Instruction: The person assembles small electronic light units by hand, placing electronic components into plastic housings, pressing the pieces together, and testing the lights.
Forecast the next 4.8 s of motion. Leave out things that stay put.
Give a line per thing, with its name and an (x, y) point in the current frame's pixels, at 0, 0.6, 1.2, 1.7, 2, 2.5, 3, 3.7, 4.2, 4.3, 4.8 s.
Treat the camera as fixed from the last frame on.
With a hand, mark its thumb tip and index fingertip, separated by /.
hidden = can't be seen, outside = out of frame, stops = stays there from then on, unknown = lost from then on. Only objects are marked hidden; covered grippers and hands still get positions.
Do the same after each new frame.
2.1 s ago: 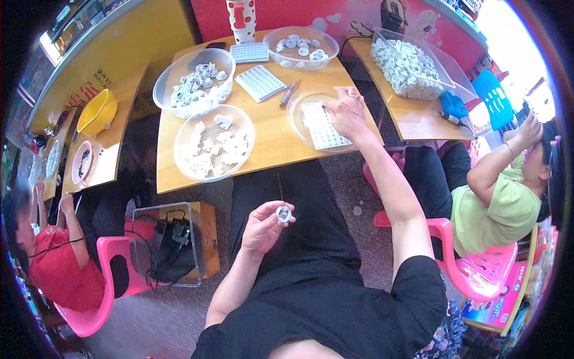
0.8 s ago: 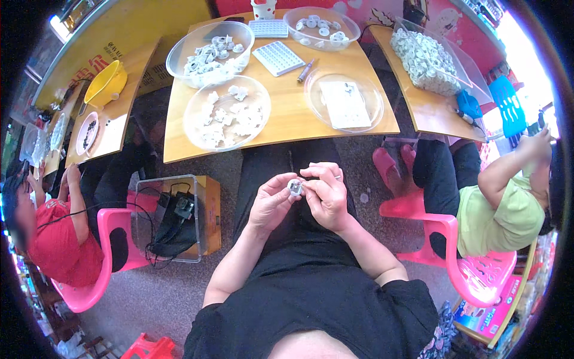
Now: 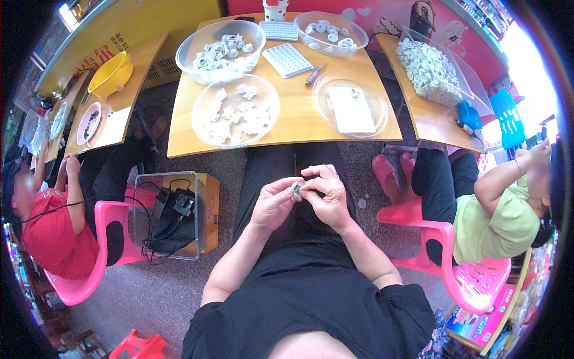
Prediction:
small white plastic cover: hidden hidden hidden hidden (298, 161) (302, 187) (297, 190) hidden hidden hidden hidden
right hand: (304, 192)/(305, 188) (302, 191)/(308, 189) (248, 117)/(243, 113) (239, 115)/(238, 112) (303, 163)/(299, 153) (306, 194)/(305, 183) (298, 194)/(298, 185) (303, 194)/(305, 180) (310, 187)/(310, 180) (308, 186)/(310, 182) (308, 191)/(310, 184)

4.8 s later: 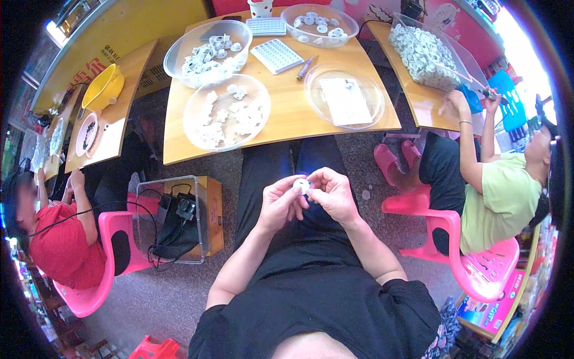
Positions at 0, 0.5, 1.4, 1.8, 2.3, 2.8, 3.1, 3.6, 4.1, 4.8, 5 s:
round white plastic light housing: (301, 186) (301, 186) (324, 166) (325, 27) hidden hidden hidden hidden hidden hidden hidden
round white plastic light housing: hidden hidden hidden hidden hidden hidden (242, 46) (307, 178) stops
left hand: (298, 185)/(306, 178) (301, 186)/(307, 180) (303, 190)/(308, 170) (317, 205)/(323, 187) (326, 209)/(333, 192) (329, 210)/(336, 196) (325, 207)/(334, 192) (292, 175)/(310, 158) (289, 176)/(299, 165) (291, 179)/(301, 170) (292, 178)/(303, 169)
right hand: (307, 188)/(308, 181) (304, 188)/(308, 182) (328, 162)/(327, 160) (330, 25)/(328, 25) (236, 36)/(235, 37) (244, 53)/(240, 55) (250, 50)/(238, 41) (317, 182)/(315, 173) (350, 124)/(348, 111) (352, 102)/(349, 95) (348, 99)/(346, 94)

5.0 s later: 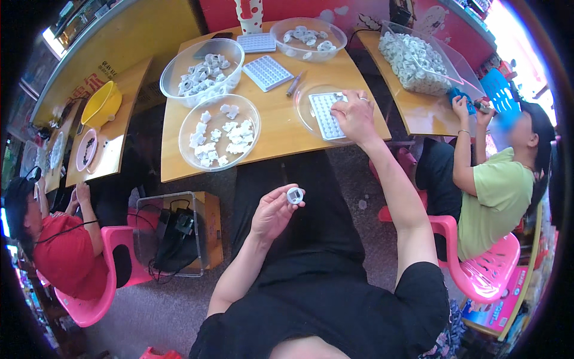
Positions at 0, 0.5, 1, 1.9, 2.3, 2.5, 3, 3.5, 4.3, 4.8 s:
right hand: (336, 114)/(335, 109) (312, 188)/(314, 185) (305, 205)/(306, 202) (329, 176)/(331, 174) (349, 104)/(345, 96) (343, 112)/(340, 107) (334, 113)/(333, 110) (304, 200)/(301, 194) (300, 200)/(301, 199) (296, 200)/(301, 201)

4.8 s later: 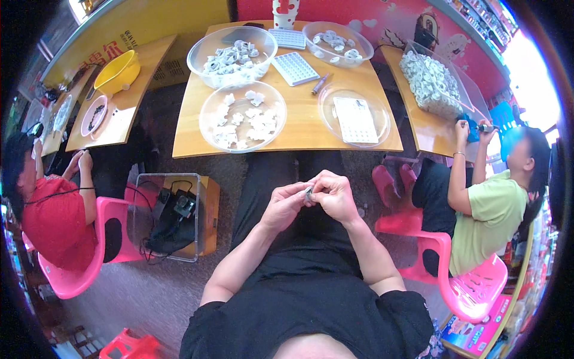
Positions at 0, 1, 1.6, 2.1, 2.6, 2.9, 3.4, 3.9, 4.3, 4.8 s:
round white plastic light housing: (309, 193) (306, 194) (313, 193) (318, 190) (315, 186) (316, 186) (313, 186) (313, 190) (296, 195) (296, 189)
small white plastic cover: hidden hidden hidden hidden hidden hidden hidden (317, 112) (304, 146) (312, 156)
left hand: (304, 192)/(313, 184) (307, 192)/(314, 187) (312, 190)/(321, 190) (313, 188)/(325, 184) (309, 186)/(321, 177) (309, 187)/(321, 178) (308, 186)/(318, 185) (310, 192)/(320, 187) (291, 193)/(302, 184) (284, 186)/(300, 180)
right hand: (309, 194)/(314, 196) (319, 193)/(319, 190) (271, 104)/(264, 97) (267, 97)/(264, 96) (280, 96)/(277, 97) (281, 93)/(280, 93) (266, 94)/(264, 91) (322, 111)/(320, 112) (306, 146)/(305, 145) (314, 156)/(314, 150)

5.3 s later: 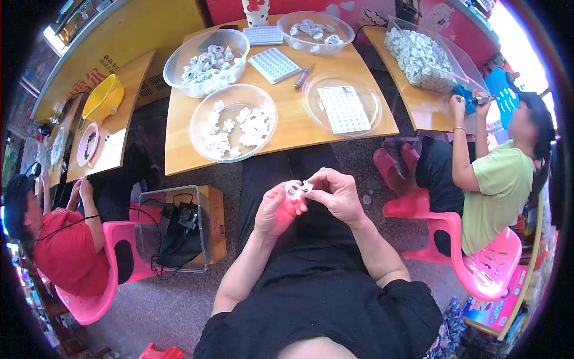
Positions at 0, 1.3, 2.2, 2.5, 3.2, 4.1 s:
small white plastic cover: (307, 187) (317, 195) (307, 188) (302, 193) (300, 193) hidden
left hand: (280, 188)/(299, 183) (286, 190)/(303, 185) (288, 193)/(298, 181) (288, 192)/(297, 180) (289, 194)/(298, 181) (299, 192)/(302, 183)
right hand: (310, 193)/(310, 185) (321, 194)/(316, 191) (309, 192)/(307, 184) (305, 198)/(304, 188) stops

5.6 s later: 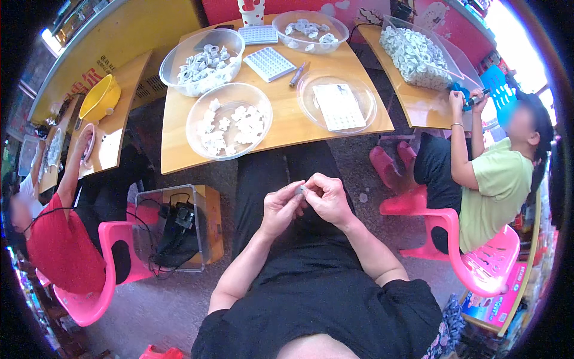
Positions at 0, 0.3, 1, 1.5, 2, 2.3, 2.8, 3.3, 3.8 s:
round white plastic light housing: (300, 190) (315, 180) hidden hidden hidden hidden hidden hidden hidden
round white plastic light housing: hidden hidden hidden hidden (282, 141) (301, 187) (294, 191) (295, 189) (295, 185)
left hand: (301, 195)/(304, 182) (297, 194)/(300, 175) (316, 205)/(321, 190) (321, 206)/(329, 191) (290, 186)/(297, 170) (290, 193)/(298, 170) (293, 196)/(297, 178) (289, 193)/(295, 177) (285, 186)/(294, 174)
right hand: (305, 189)/(306, 192) (319, 177)/(317, 175) (258, 33)/(254, 29) (229, 63)/(224, 65) (294, 132)/(283, 131) (309, 180)/(300, 171) (300, 184)/(298, 175) (352, 88)/(351, 87) (351, 89)/(351, 87)

